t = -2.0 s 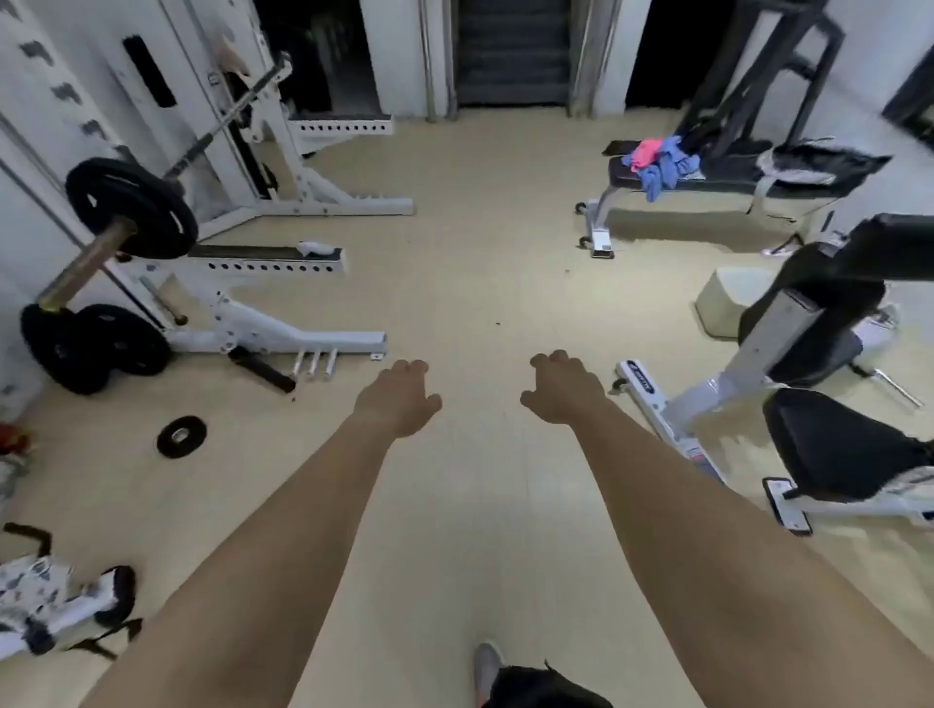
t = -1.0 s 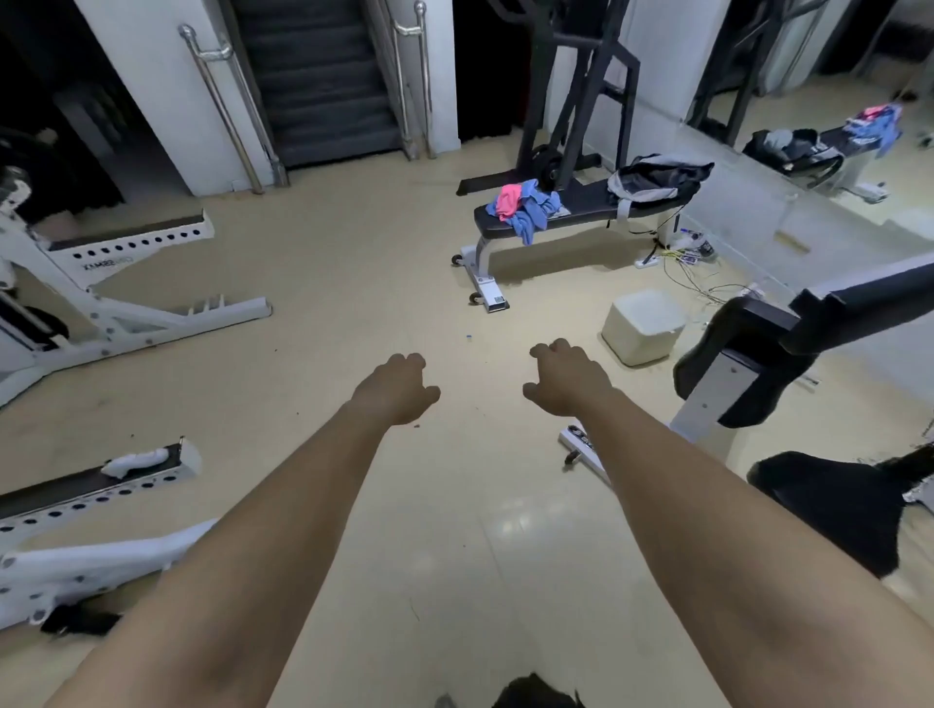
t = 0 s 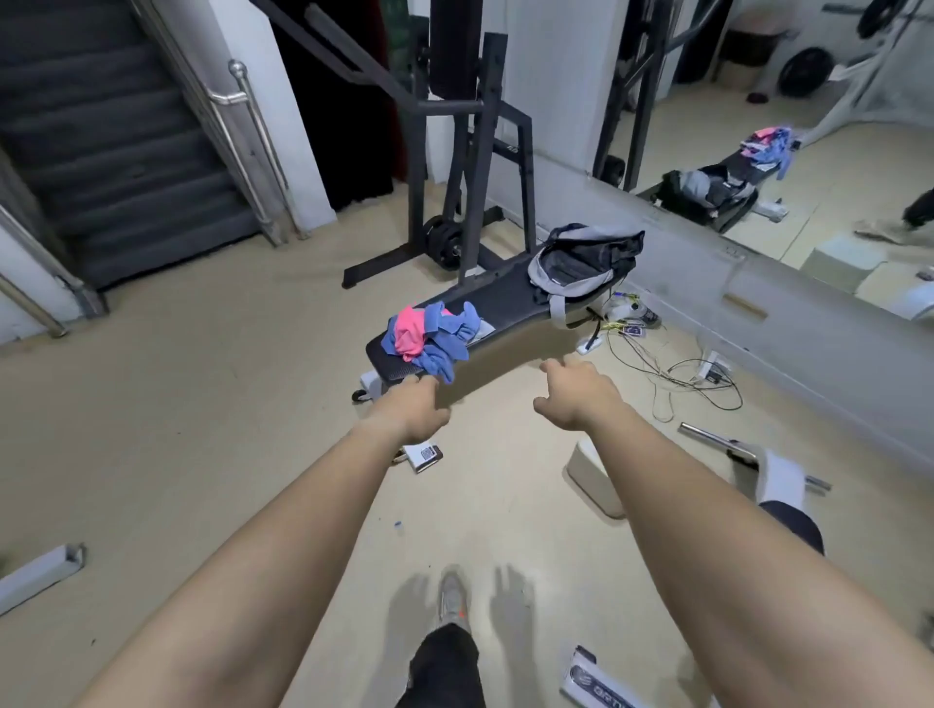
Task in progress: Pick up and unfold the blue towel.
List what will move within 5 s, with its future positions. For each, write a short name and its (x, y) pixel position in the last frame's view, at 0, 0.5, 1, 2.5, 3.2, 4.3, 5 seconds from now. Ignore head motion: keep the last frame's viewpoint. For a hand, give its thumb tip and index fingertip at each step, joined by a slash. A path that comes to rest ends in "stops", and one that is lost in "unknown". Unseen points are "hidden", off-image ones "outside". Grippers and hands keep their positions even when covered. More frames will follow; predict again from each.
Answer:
blue towel: (450, 331) (450, 331) (450, 331) (450, 331) (450, 331) (450, 329) (481, 278)
left hand: (445, 410)/(431, 392) (456, 256)/(450, 254) (459, 205)/(449, 204) (463, 271)/(453, 268) (484, 314)/(474, 310) (439, 310)/(435, 312) (463, 242)/(462, 243)
right hand: (540, 399)/(547, 369) (515, 248)/(524, 239) (501, 191)/(504, 187) (483, 266)/(478, 259) (509, 307)/(499, 296) (443, 290)/(441, 292) (507, 241)/(504, 244)

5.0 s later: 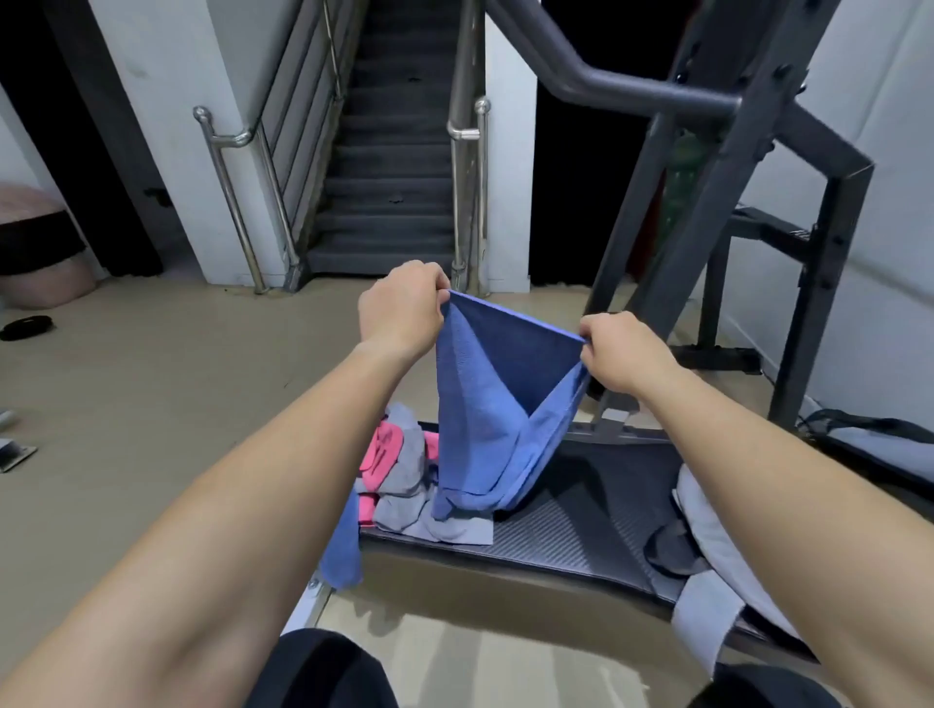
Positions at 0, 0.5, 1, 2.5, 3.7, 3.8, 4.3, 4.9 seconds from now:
blue towel: (501, 406) (537, 395) (550, 417) (550, 463) (551, 470) stops
left hand: (435, 283)/(440, 288) (427, 290)/(428, 296) (474, 373)/(477, 377) (550, 480)/(554, 480) (538, 491)/(551, 481) (536, 491)/(551, 481) (548, 482)/(550, 483) (531, 483)/(533, 486)
right hand: (599, 346)/(589, 353) (675, 299)/(654, 302) (590, 372)/(595, 379) (549, 476)/(553, 484) (560, 483)/(569, 484) (554, 486)/(560, 486) (551, 490)/(556, 487) (560, 485)/(565, 489)

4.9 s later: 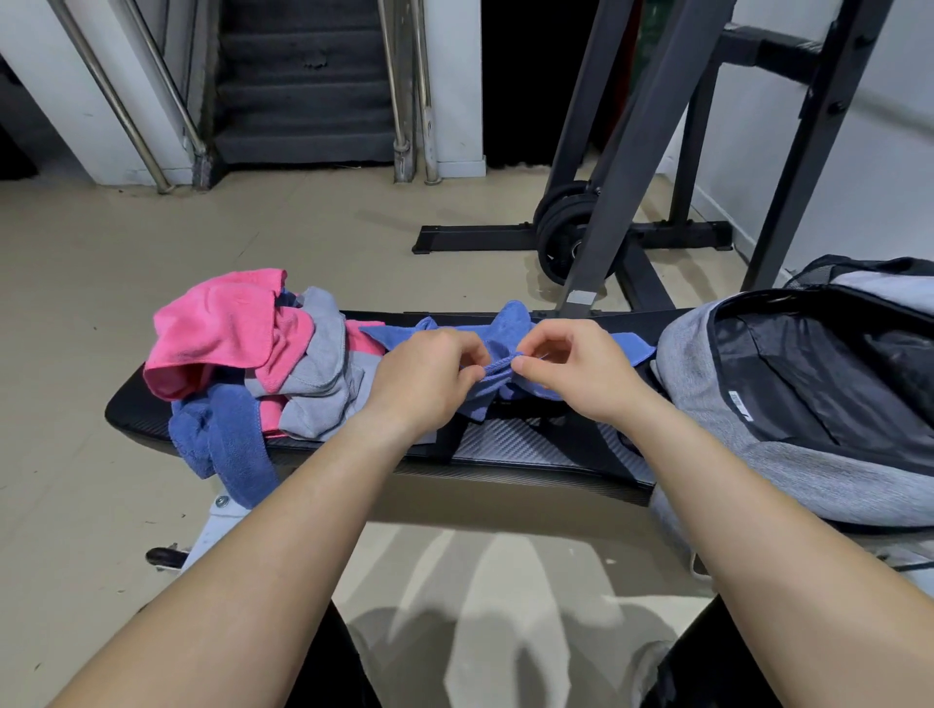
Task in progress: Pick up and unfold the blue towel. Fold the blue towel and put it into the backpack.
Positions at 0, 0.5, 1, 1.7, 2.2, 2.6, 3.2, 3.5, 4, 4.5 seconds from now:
blue towel: (502, 355) (528, 319) (527, 320) (537, 355) (540, 372) (543, 383) (555, 351) (538, 267) (509, 264) (497, 297)
left hand: (477, 364)/(481, 367) (444, 357)/(446, 368) (445, 342)/(451, 339) (405, 348)/(420, 335) (417, 361)/(429, 354) (453, 371)/(465, 371) (412, 306)/(402, 311) (339, 136)/(333, 147) (249, 40)/(267, 78) (310, 129)/(322, 152)
right hand: (514, 361)/(520, 366) (543, 222)/(539, 227) (546, 229)/(541, 235) (666, 230)/(663, 239) (650, 259)/(649, 268) (631, 287)/(633, 295) (725, 254)/(720, 263) (790, 86)/(779, 105) (800, 44)/(789, 72) (715, 118)/(714, 138)

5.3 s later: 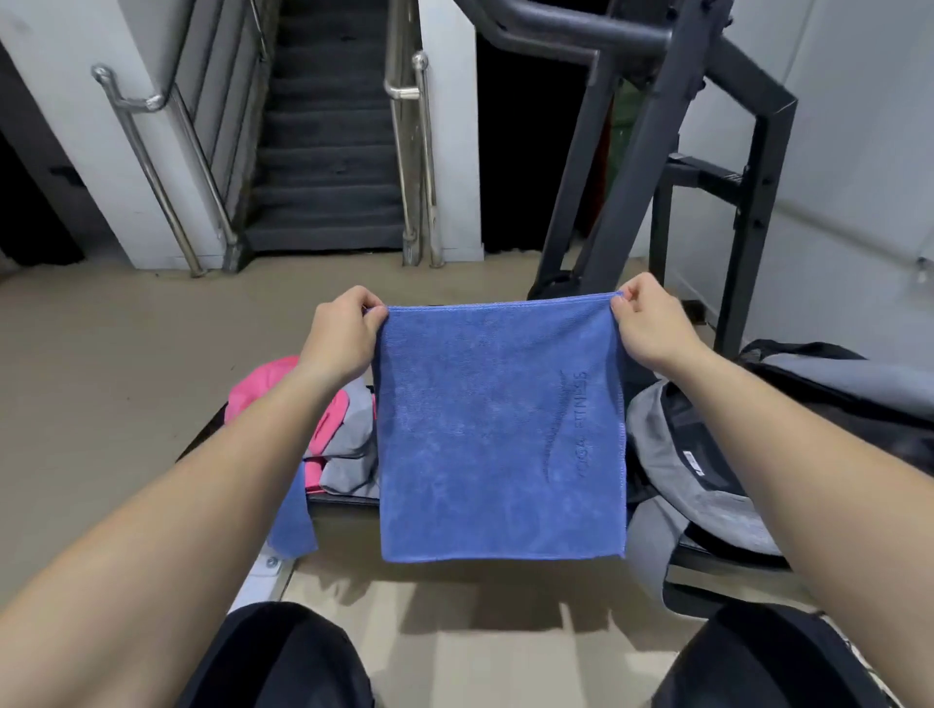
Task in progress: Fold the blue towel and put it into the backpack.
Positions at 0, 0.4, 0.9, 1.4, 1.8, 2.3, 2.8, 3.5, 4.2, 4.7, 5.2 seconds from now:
blue towel: (501, 429) (491, 417) (495, 449) (494, 464) (492, 465) (494, 461) (499, 464) (489, 465) (481, 453) (487, 445) (518, 453)
left hand: (376, 306)/(381, 318) (400, 326)/(401, 334) (389, 413)/(392, 419) (403, 487)/(404, 487) (405, 504)/(407, 503) (482, 446)/(473, 419) (461, 455)/(443, 424) (404, 459)/(399, 443) (415, 424)/(398, 398) (469, 393)/(453, 364) (536, 435)/(544, 427)
right hand: (621, 294)/(622, 306) (583, 315)/(584, 323) (596, 391)/(597, 392) (582, 463)/(596, 452) (587, 479)/(585, 469) (501, 445)/(498, 418) (531, 453)/(545, 420) (489, 472)/(483, 437) (487, 473)/(486, 434) (483, 458)/(488, 423) (565, 472)/(566, 437)

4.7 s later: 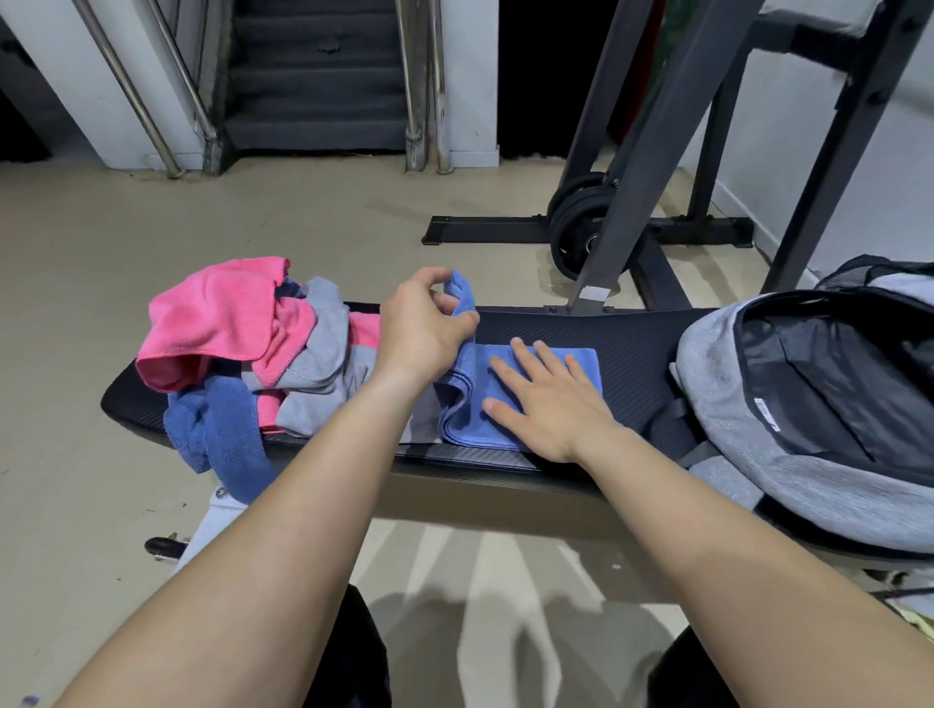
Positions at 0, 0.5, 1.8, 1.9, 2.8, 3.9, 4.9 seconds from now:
blue towel: (493, 382) (533, 393) (540, 391) (541, 391) (533, 419) (550, 446) (524, 403)
left hand: (471, 312)/(451, 272) (558, 371)/(570, 361) (533, 386)/(526, 350) (534, 385)/(526, 349) (512, 354)/(518, 338) (511, 406)/(492, 381) (474, 395)/(469, 380)
right hand: (488, 398)/(495, 353) (594, 419)/(596, 375) (549, 394)/(561, 350) (547, 392)/(560, 349) (536, 403)/(557, 347) (571, 410)/(572, 387) (575, 396)/(576, 379)

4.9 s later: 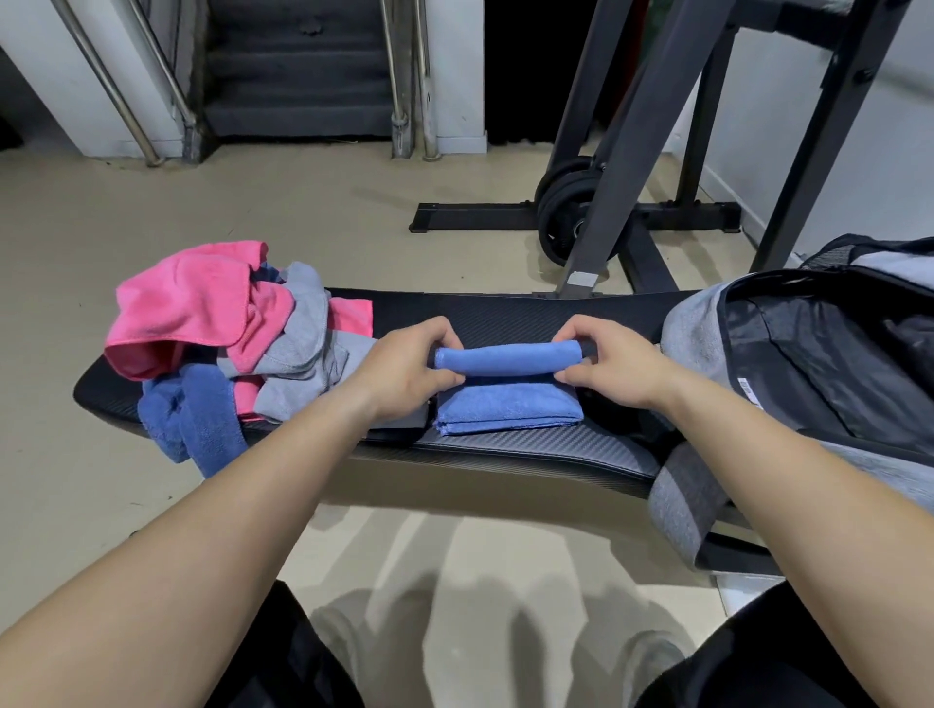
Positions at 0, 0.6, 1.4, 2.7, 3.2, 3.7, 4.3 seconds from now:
blue towel: (508, 385) (498, 402) (513, 401) (715, 390) (895, 307) (817, 303) (806, 302)
left hand: (457, 379)/(451, 363) (482, 391)/(451, 398) (498, 359)/(492, 349) (674, 376)/(631, 353) (817, 290)/(805, 267) (765, 283)/(750, 270) (760, 281)/(762, 278)
right hand: (559, 378)/(560, 360) (508, 381)/(554, 390) (526, 357)/(527, 343) (709, 390)/(723, 356) (891, 313)/(933, 309) (810, 302)/(848, 298) (813, 326)/(801, 304)

